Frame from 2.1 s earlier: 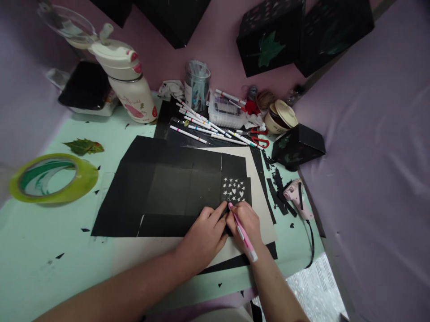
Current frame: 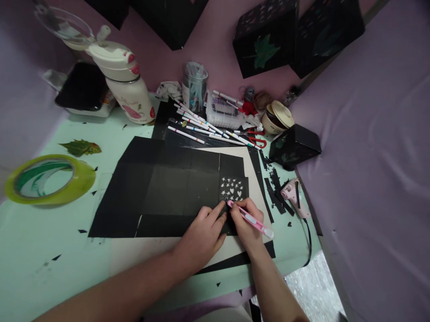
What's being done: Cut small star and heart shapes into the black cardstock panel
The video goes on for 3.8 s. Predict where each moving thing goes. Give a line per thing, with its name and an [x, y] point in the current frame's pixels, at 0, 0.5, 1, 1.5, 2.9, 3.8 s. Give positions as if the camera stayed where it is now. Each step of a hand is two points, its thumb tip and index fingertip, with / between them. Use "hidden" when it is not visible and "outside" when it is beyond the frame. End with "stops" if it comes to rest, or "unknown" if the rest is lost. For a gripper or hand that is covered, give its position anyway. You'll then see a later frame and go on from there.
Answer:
left hand: [224, 232]/[229, 216] [224, 232]/[229, 216] [224, 232]/[228, 216] [224, 233]/[228, 214] [223, 236]/[228, 216] [225, 242]/[229, 220]

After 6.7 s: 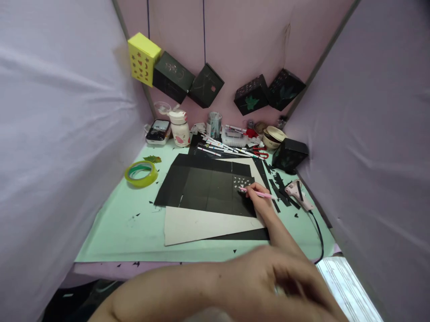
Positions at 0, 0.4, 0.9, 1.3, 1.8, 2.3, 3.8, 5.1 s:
pink pen-style craft knife: [258, 193] [262, 188] [257, 183] stops
left hand: outside [235, 205]/[236, 202] stops
right hand: [247, 188]/[248, 195] [248, 184]/[248, 184] [246, 185]/[245, 185] [247, 188]/[245, 189] stops

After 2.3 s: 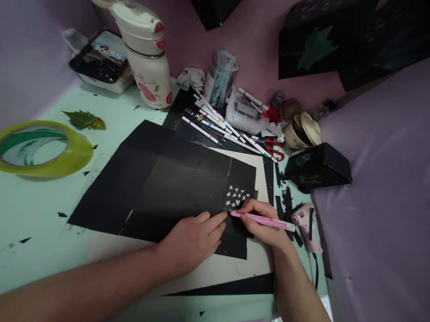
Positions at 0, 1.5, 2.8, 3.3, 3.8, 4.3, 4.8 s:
pink pen-style craft knife: [263, 221] [263, 220] [263, 220] [262, 220] [265, 222] [263, 233] [261, 234]

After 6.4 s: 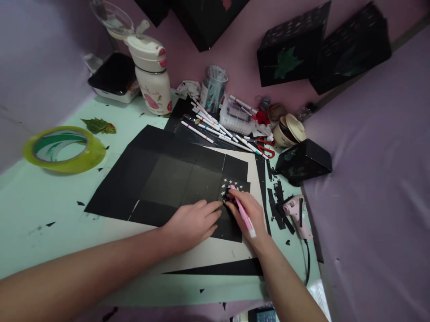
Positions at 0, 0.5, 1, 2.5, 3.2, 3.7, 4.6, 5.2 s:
pink pen-style craft knife: [243, 213] [247, 209] [253, 207] [262, 206] [255, 205] [255, 206] [257, 203] [237, 211]
right hand: [230, 203]/[227, 193] [233, 201]/[233, 188] [239, 196]/[241, 185] [248, 196]/[239, 190] [244, 199]/[241, 204] [243, 199]/[241, 206] [245, 197]/[242, 194] [231, 207]/[224, 201]

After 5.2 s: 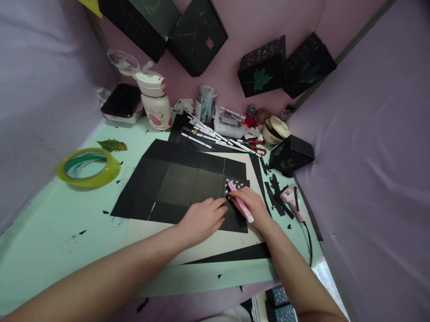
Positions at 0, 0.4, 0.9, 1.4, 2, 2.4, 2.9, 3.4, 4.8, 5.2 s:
pink pen-style craft knife: [241, 202] [247, 195] [265, 208] [263, 197] [247, 205] [246, 205] [243, 206] [244, 205] [243, 211] [242, 209]
right hand: [235, 200]/[228, 195] [238, 194]/[234, 188] [263, 199]/[254, 191] [248, 193]/[246, 193] [234, 195]/[234, 198] stops

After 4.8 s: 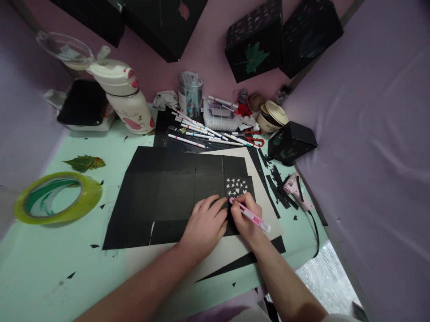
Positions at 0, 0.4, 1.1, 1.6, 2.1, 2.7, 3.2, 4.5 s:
pink pen-style craft knife: [250, 215] [249, 213] [248, 215] [256, 203] [254, 205] [252, 216] [252, 216] [259, 198]

